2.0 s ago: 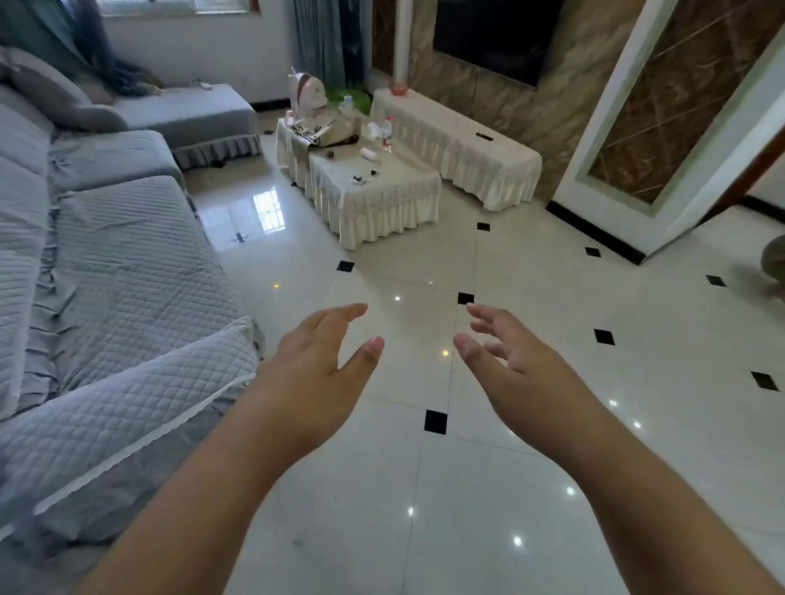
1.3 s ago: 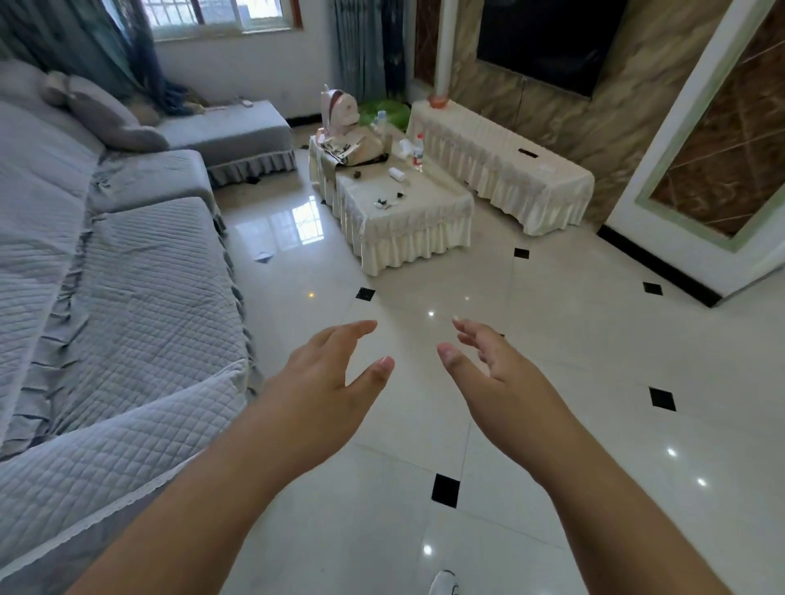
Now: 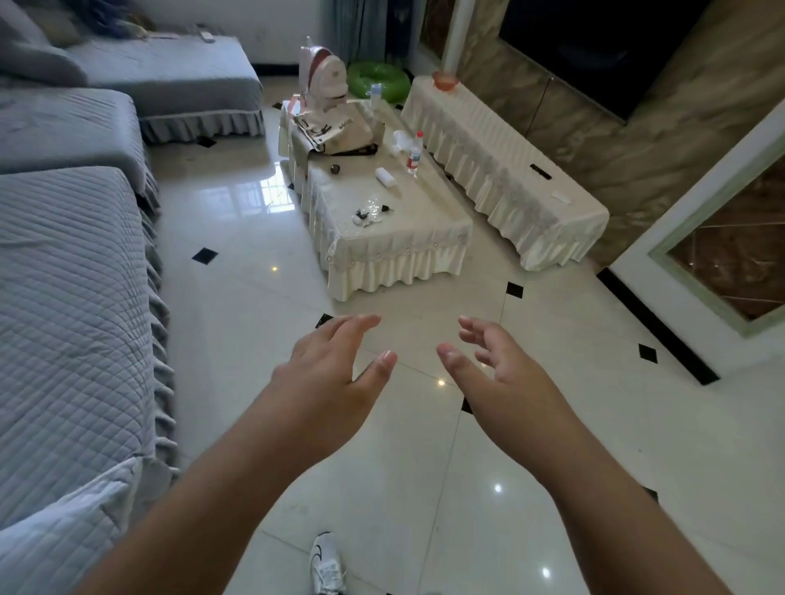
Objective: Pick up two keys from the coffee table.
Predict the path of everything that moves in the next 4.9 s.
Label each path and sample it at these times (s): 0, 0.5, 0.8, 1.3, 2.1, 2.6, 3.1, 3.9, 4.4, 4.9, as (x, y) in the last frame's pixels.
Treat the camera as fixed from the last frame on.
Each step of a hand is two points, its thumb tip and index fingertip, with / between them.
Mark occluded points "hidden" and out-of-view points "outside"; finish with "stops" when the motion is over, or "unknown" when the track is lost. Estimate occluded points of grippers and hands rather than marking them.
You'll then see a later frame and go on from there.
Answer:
left hand: (390, 350)/(382, 313) (397, 246)/(383, 229) (427, 179)/(407, 164) (451, 152)/(433, 142) (440, 89)/(433, 85) (408, 93)/(396, 91) (405, 85)/(392, 86) (375, 149)/(366, 150) (372, 186)/(365, 187) (373, 199)/(365, 199)
right hand: (450, 344)/(461, 311) (439, 233)/(442, 221) (457, 170)/(454, 164) (477, 146)/(472, 145) (471, 98)/(474, 102) (433, 90)/(431, 95) (423, 88)/(419, 95) (392, 158)/(392, 161) (388, 195)/(388, 195) (388, 205)/(388, 204)

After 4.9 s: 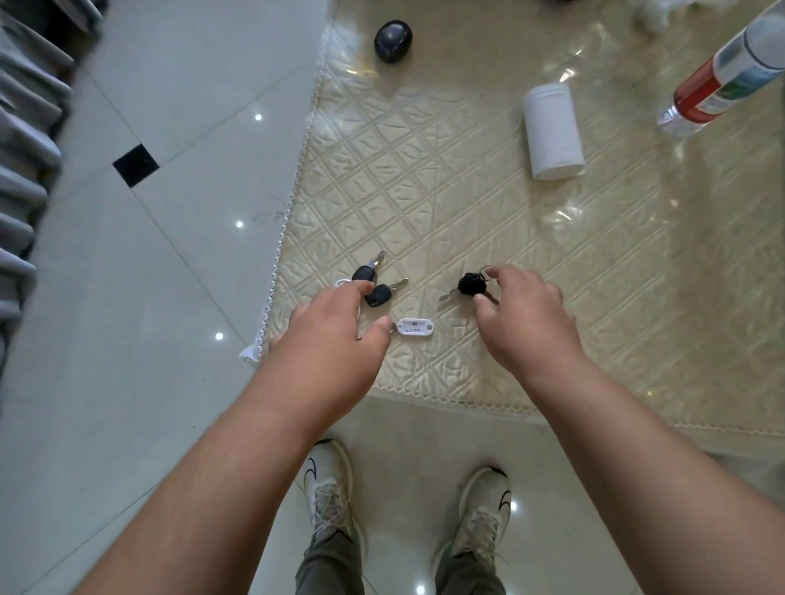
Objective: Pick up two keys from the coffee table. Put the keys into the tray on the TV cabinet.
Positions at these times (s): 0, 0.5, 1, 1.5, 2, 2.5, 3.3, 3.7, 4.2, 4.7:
black-headed key with ring: (470, 283) (455, 285) (413, 290) (418, 290) (411, 300) (424, 290) hidden hidden hidden hidden
black-headed key: (475, 288) (475, 288) (475, 288) (475, 288) (465, 307) (487, 291) hidden hidden hidden hidden
left hand: (388, 312)/(372, 277) (389, 306)/(379, 277) (426, 291)/(433, 258) (420, 288)/(415, 283) (415, 302)/(409, 297) (434, 293)/(424, 288) unknown
right hand: (479, 293)/(490, 272) (472, 278)/(463, 265) (430, 287)/(420, 274) (446, 267)/(451, 254) (466, 310)/(459, 298) (473, 279)/(478, 277) unknown

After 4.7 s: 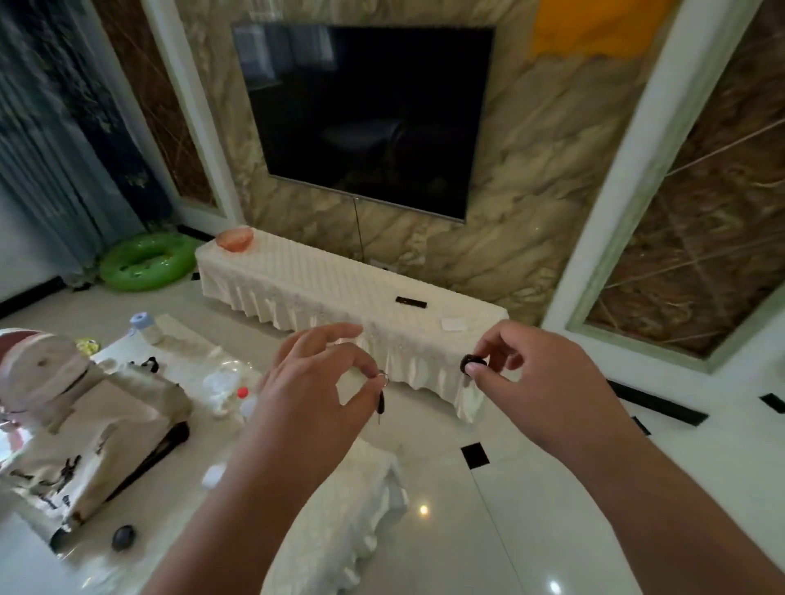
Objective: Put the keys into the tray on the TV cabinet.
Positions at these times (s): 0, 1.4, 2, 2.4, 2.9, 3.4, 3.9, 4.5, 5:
black-headed key with ring: (380, 402) (442, 227) (380, 203) (348, 191) (325, 182) (251, 164) (199, 160) (150, 146) (116, 137)
black-headed key: (472, 364) (485, 196) (387, 176) (359, 148) (337, 140) (262, 134) (206, 127) (149, 112) (122, 110)
left hand: (384, 383)/(377, 378) (443, 229)/(439, 229) (365, 215)/(362, 215) (347, 188)/(343, 188) (327, 184)/(324, 182) (252, 166)/(248, 165) (197, 159)/(193, 157) (147, 146)/(144, 144) (114, 136)/(112, 136)
right hand: (466, 364)/(477, 361) (486, 219)/(493, 212) (383, 200)/(386, 197) (350, 174)/(352, 171) (329, 171)/(331, 168) (265, 159)/(267, 156) (213, 155)/(214, 152) (155, 141)/(156, 140) (134, 131)/(136, 130)

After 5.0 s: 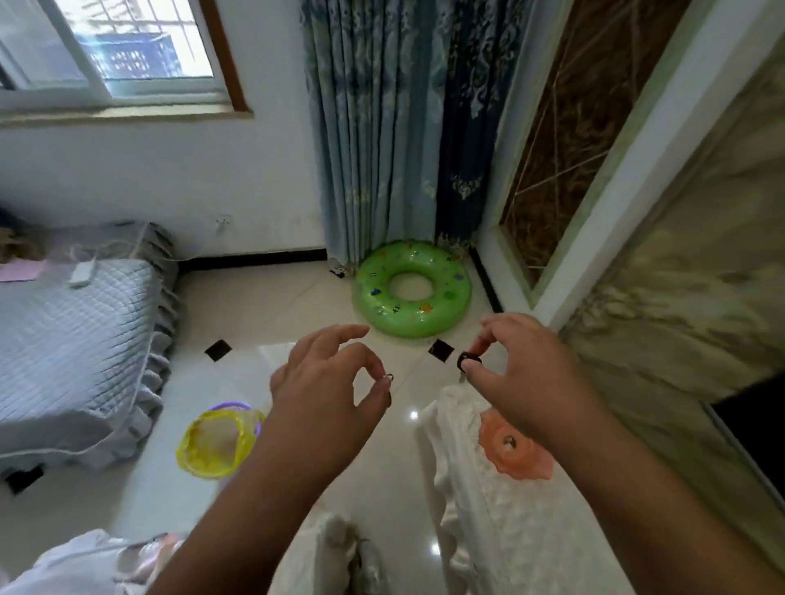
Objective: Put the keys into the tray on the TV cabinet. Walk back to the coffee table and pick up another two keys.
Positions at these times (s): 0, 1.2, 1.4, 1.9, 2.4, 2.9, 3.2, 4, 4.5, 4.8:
black-headed key with ring: (389, 390) (524, 277) (549, 296) (548, 368) (506, 403) (495, 410) (493, 419) (507, 428) stops
black-headed key: (467, 362) (573, 291) (577, 330) (531, 410) (514, 444) (523, 421) stops
left hand: (388, 383)/(381, 380) (530, 265)/(531, 260) (549, 285)/(554, 277) (553, 359)/(552, 356) (513, 400)/(513, 396) (499, 407)/(498, 403) (499, 415)/(498, 412) (570, 363)/(578, 367) (667, 220)/(697, 219) (690, 168)/(730, 170)
right hand: (462, 362)/(473, 357) (572, 285)/(579, 289) (574, 329)/(578, 332) (528, 412)/(531, 415) (510, 447)/(514, 451) (492, 446)/(497, 445) (494, 436)/(501, 442) (577, 384)/(603, 406) (725, 258)/(781, 277) (770, 207)/outside

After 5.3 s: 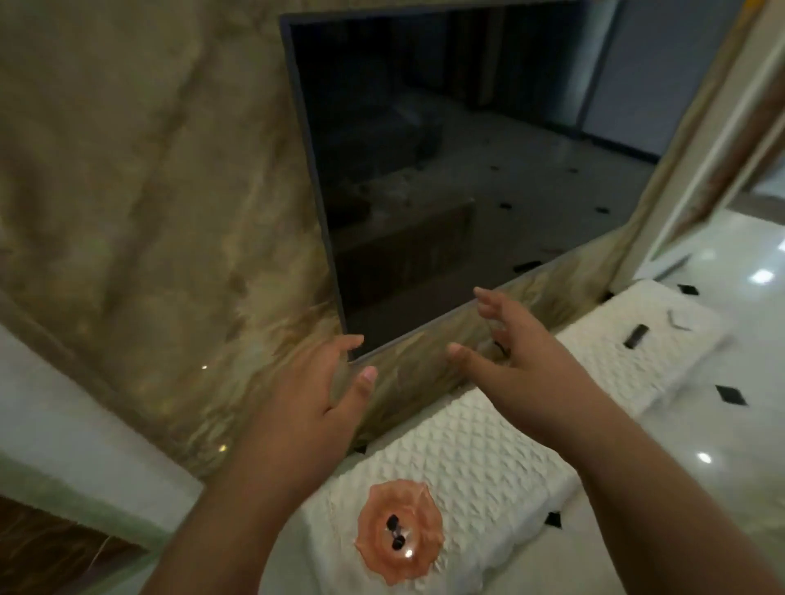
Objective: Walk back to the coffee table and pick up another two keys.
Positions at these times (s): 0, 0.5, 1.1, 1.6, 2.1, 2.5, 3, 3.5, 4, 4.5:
left hand: (373, 368)/(368, 331) (724, 402)/(709, 358) outside outside outside outside outside outside outside outside
right hand: (450, 345)/(477, 283) outside outside outside outside outside outside outside outside outside

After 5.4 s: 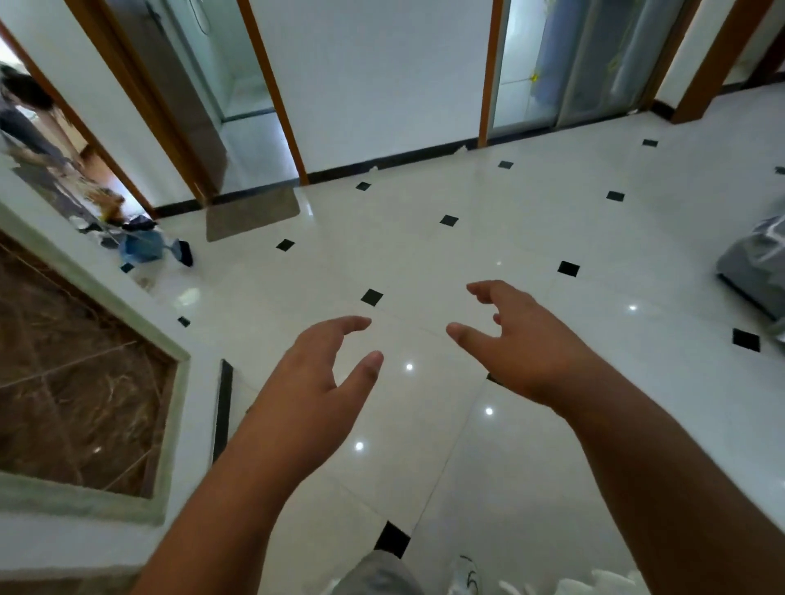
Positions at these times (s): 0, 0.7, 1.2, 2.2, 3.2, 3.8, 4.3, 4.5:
left hand: (380, 353)/(370, 311) (475, 148)/(482, 129) (573, 158)/(589, 145) outside outside outside outside outside
right hand: (450, 320)/(469, 278) (538, 172)/(574, 156) (636, 203)/(678, 201) outside outside outside outside outside

